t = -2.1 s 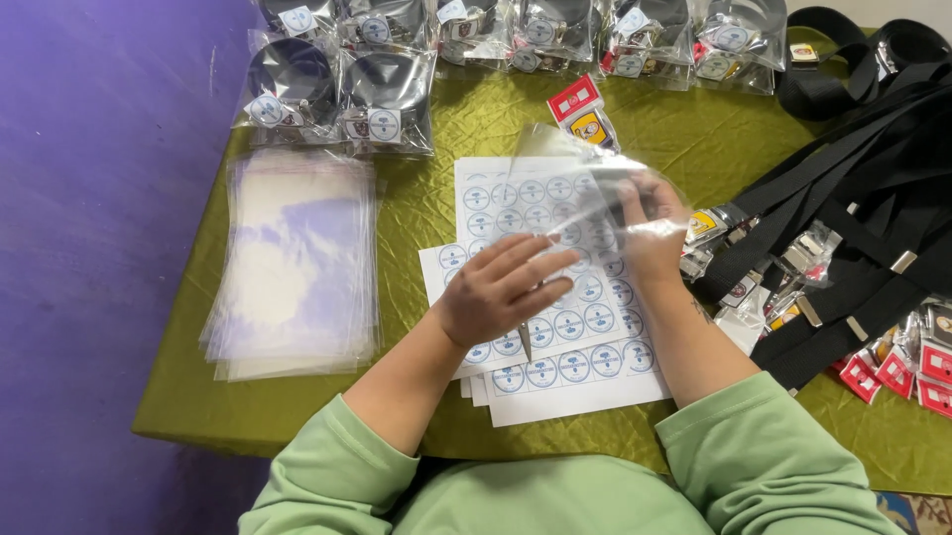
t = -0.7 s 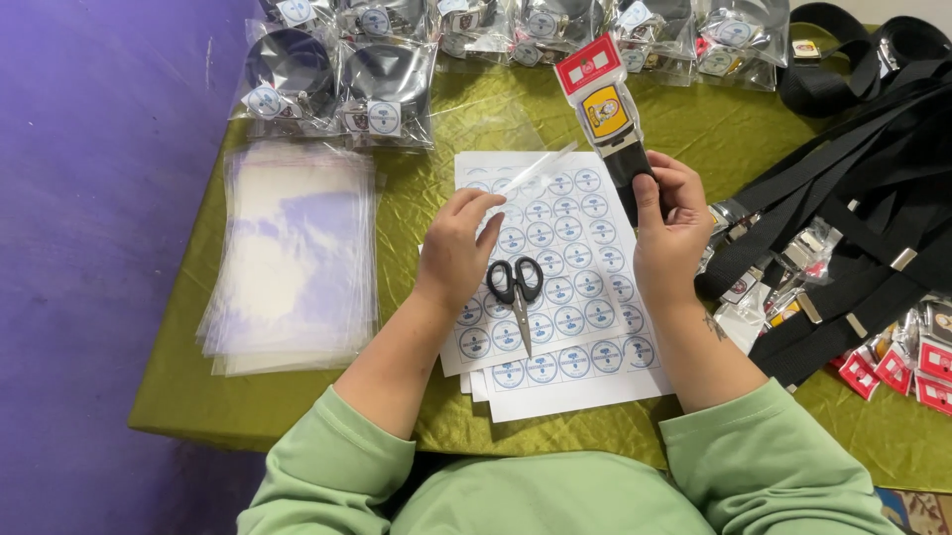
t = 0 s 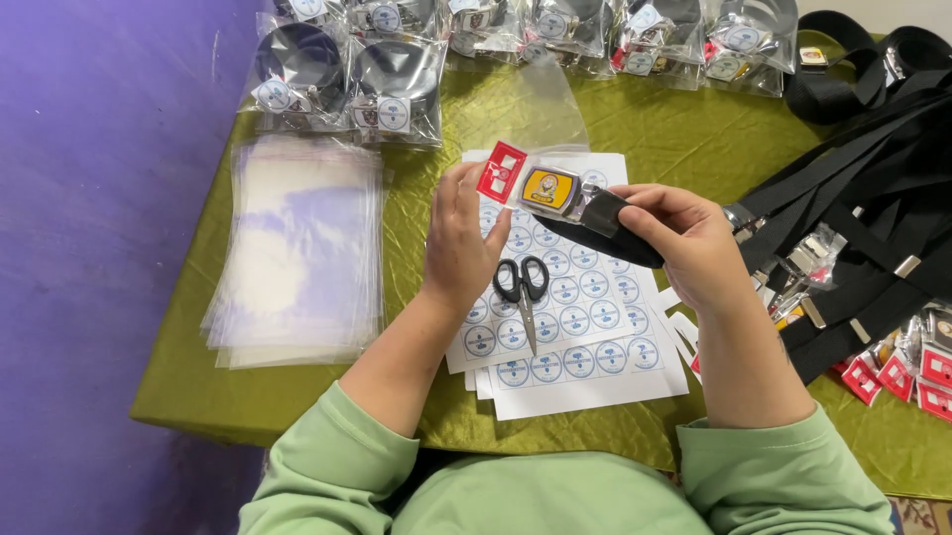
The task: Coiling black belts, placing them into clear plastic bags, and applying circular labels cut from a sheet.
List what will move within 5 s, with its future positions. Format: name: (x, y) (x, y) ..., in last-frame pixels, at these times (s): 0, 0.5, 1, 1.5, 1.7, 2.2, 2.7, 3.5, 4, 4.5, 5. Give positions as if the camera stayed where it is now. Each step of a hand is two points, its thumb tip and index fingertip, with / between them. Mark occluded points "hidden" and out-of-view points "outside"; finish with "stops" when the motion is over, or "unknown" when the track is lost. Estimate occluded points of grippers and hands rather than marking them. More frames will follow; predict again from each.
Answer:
black belt with yellow buckle and red tag: (588, 215) (593, 220) (579, 210) (579, 199) (603, 187) (553, 207) (538, 218) (543, 204) (531, 207) (537, 200) (521, 207)
clear plastic bag: (521, 126) (524, 137) (515, 130) (518, 114) (537, 108) (500, 145) (492, 149) (508, 147) (508, 152) (512, 157) (513, 163)
left hand: (504, 209)/(487, 167) (514, 216)/(524, 172) (530, 220)/(550, 179) (558, 244)/(534, 191) (470, 187)/(443, 147) (499, 189)/(494, 160) (444, 197)/(488, 165) (571, 235)/(557, 206) (512, 203)/(511, 186) (531, 216)/(528, 194) (488, 201)/(521, 188)
right hand: (618, 216)/(619, 214) (626, 207)/(623, 219) (608, 208)/(610, 216) (620, 199)/(613, 208) (645, 178)/(630, 194) (591, 212)/(588, 214) (577, 224)/(576, 223) (586, 223)/(584, 220) (552, 244)/(560, 236) (556, 236)/(562, 224) (541, 253)/(538, 238)

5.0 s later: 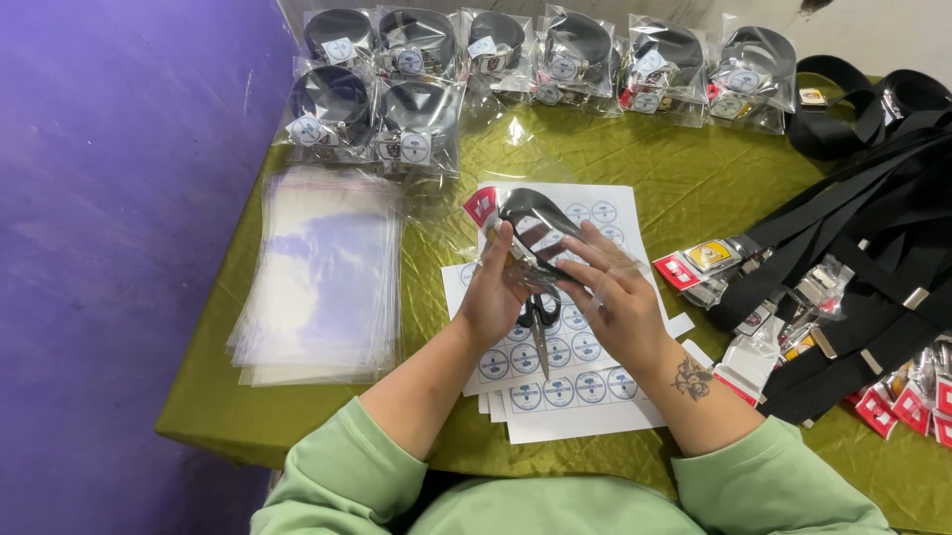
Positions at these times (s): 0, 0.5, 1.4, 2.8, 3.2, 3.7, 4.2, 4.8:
black belt with yellow buckle and red tag: (535, 235) (545, 227) (542, 226) (537, 219) (546, 212) (551, 216) (542, 217) (530, 210)
clear plastic bag: (528, 193) (528, 199) (536, 196) (552, 216) (563, 220) (586, 234) (579, 227) (572, 216)
left hand: (504, 229)/(535, 217) (509, 223)/(533, 204) (507, 222)/(526, 200) (505, 224)/(525, 201) (474, 219)/(525, 197) (506, 217)/(538, 210) (529, 242)/(493, 204) (517, 253)/(529, 221)
right hand: (555, 277)/(552, 264) (561, 276)/(558, 255) (559, 280)/(559, 256) (557, 280)/(588, 224) (568, 270)/(583, 234) (570, 264)/(595, 217) (599, 254)/(593, 230) (658, 230)/(657, 204)

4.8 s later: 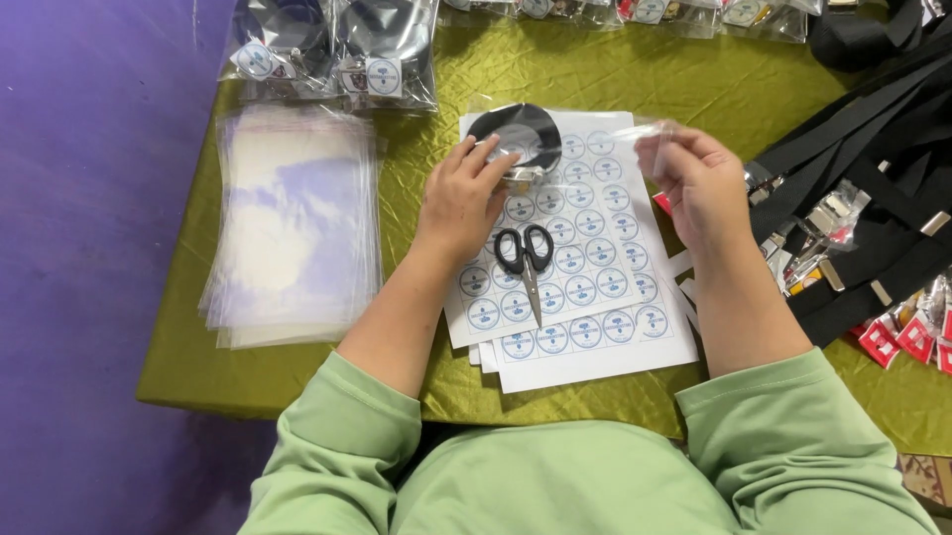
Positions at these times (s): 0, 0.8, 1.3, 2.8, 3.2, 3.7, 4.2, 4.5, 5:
black-handled scissors: (528, 269) (527, 269) (576, 266) (564, 206) (532, 226) stops
strip of round blue labels: hidden hidden hidden (452, 158) (463, 173) (481, 181) (490, 188) stops
left hand: (502, 194)/(514, 156) (488, 229)/(499, 226) (501, 243)/(499, 232) (471, 147)/(482, 157) (485, 165)/(478, 149) (504, 173)/(495, 150) (515, 183)/(501, 157) stops
right hand: (657, 160)/(656, 130) (561, 249)/(520, 242) (606, 270)/(591, 248) (531, 231)/(538, 220) (525, 252)/(503, 241) (521, 246)/(506, 234) (524, 247)/(513, 233) stops

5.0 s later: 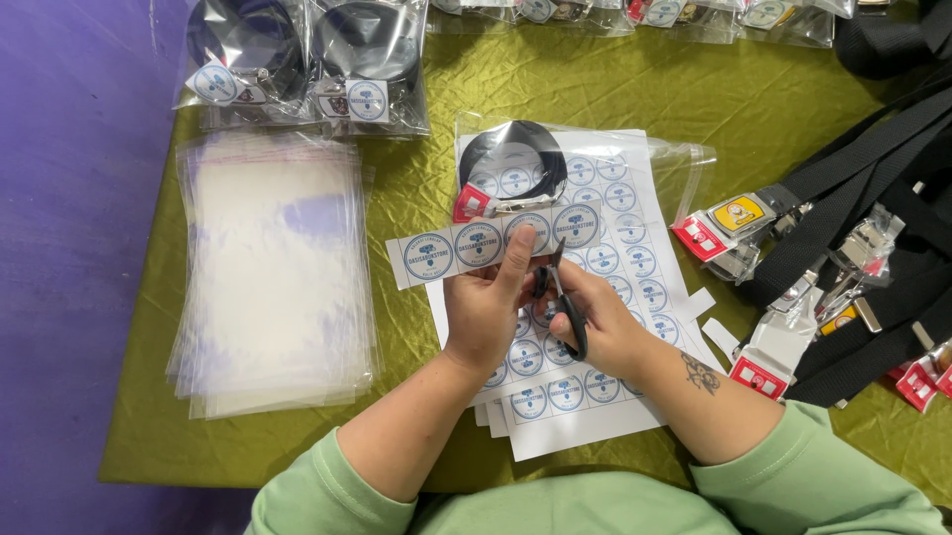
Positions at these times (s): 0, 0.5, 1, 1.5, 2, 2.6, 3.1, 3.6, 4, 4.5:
strip of round blue labels: (498, 241) (494, 240) (490, 239) (487, 244) (483, 244) (493, 246) (493, 246) (487, 239) (422, 208) (530, 247)
left hand: (527, 239)/(511, 201) (526, 234)/(510, 202) (520, 233)/(499, 196) (524, 239)/(511, 219) (517, 233)/(510, 231) (531, 238)/(518, 232) (525, 236)/(517, 230) (528, 229)/(512, 232) (470, 194)/(465, 200) (604, 278)/(584, 276)
right hand: (545, 319)/(524, 286) (537, 316)/(521, 296) (533, 306)/(528, 305) (530, 307)/(529, 310) (527, 309)/(529, 313) (535, 302)/(533, 303) (531, 296)/(530, 301) (528, 299)/(532, 308) (586, 319)/(590, 290) (599, 272)/(597, 262)

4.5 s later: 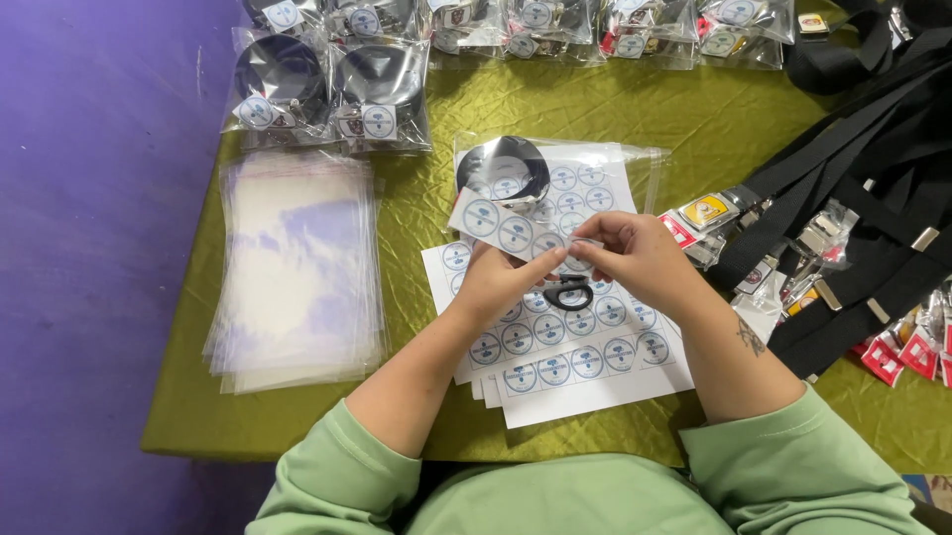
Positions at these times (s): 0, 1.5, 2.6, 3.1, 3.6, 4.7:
black belt with yellow buckle and red tag: (503, 174) (500, 185) (509, 188) (509, 189) stops
clear plastic bag: (558, 177) (547, 188) (559, 207) (558, 211) (560, 218) (554, 219)
strip of round blue labels: (516, 235) (532, 311) stops
single round blue label: (583, 253) (518, 208) (501, 210) (498, 213) (494, 213) (471, 210)
left hand: (573, 249)/(561, 254) (487, 237)/(462, 175) (478, 216)/(477, 208) (485, 222)/(485, 185) (493, 235)/(483, 187) (513, 237)/(484, 178)
right hand: (573, 250)/(572, 243) (540, 214)/(529, 204) (532, 214)/(516, 199) (524, 215)/(513, 203) (524, 218)/(508, 212) (525, 220)/(494, 211)

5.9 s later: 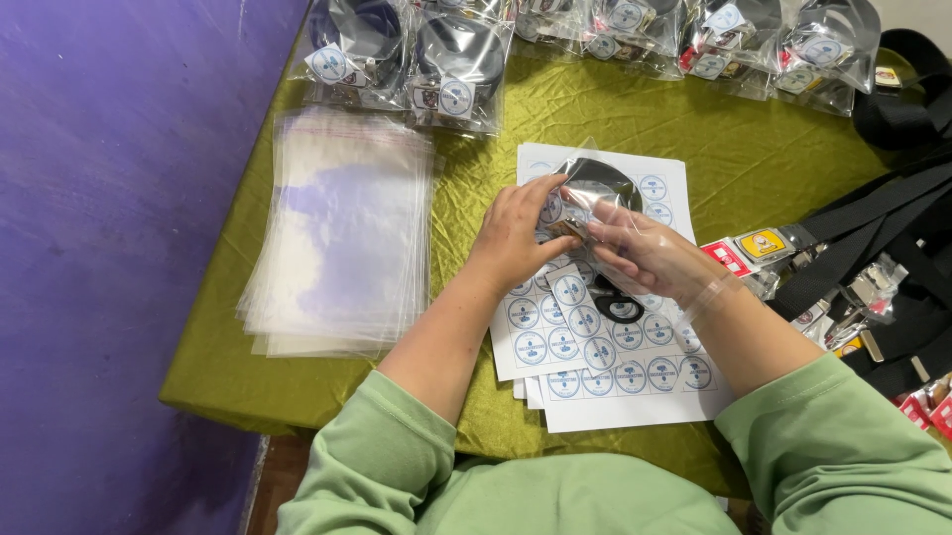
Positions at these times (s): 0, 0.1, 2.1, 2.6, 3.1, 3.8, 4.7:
black belt with yellow buckle and red tag: (595, 201) (595, 201) (649, 181) (649, 181) (572, 218) (581, 230) (581, 230)
clear plastic bag: (628, 232) (628, 232) (650, 201) (650, 201) (616, 205) stops
single round blue label: (550, 210) (551, 210) (566, 220) (569, 240) (572, 256) (598, 269) (598, 269)
right hand: (590, 227)/(563, 209) (592, 226)/(562, 202) (756, 246)/(759, 231) (671, 270)/(663, 250) (661, 260)/(664, 218) (663, 258)/(652, 247) (664, 259)/(651, 245)

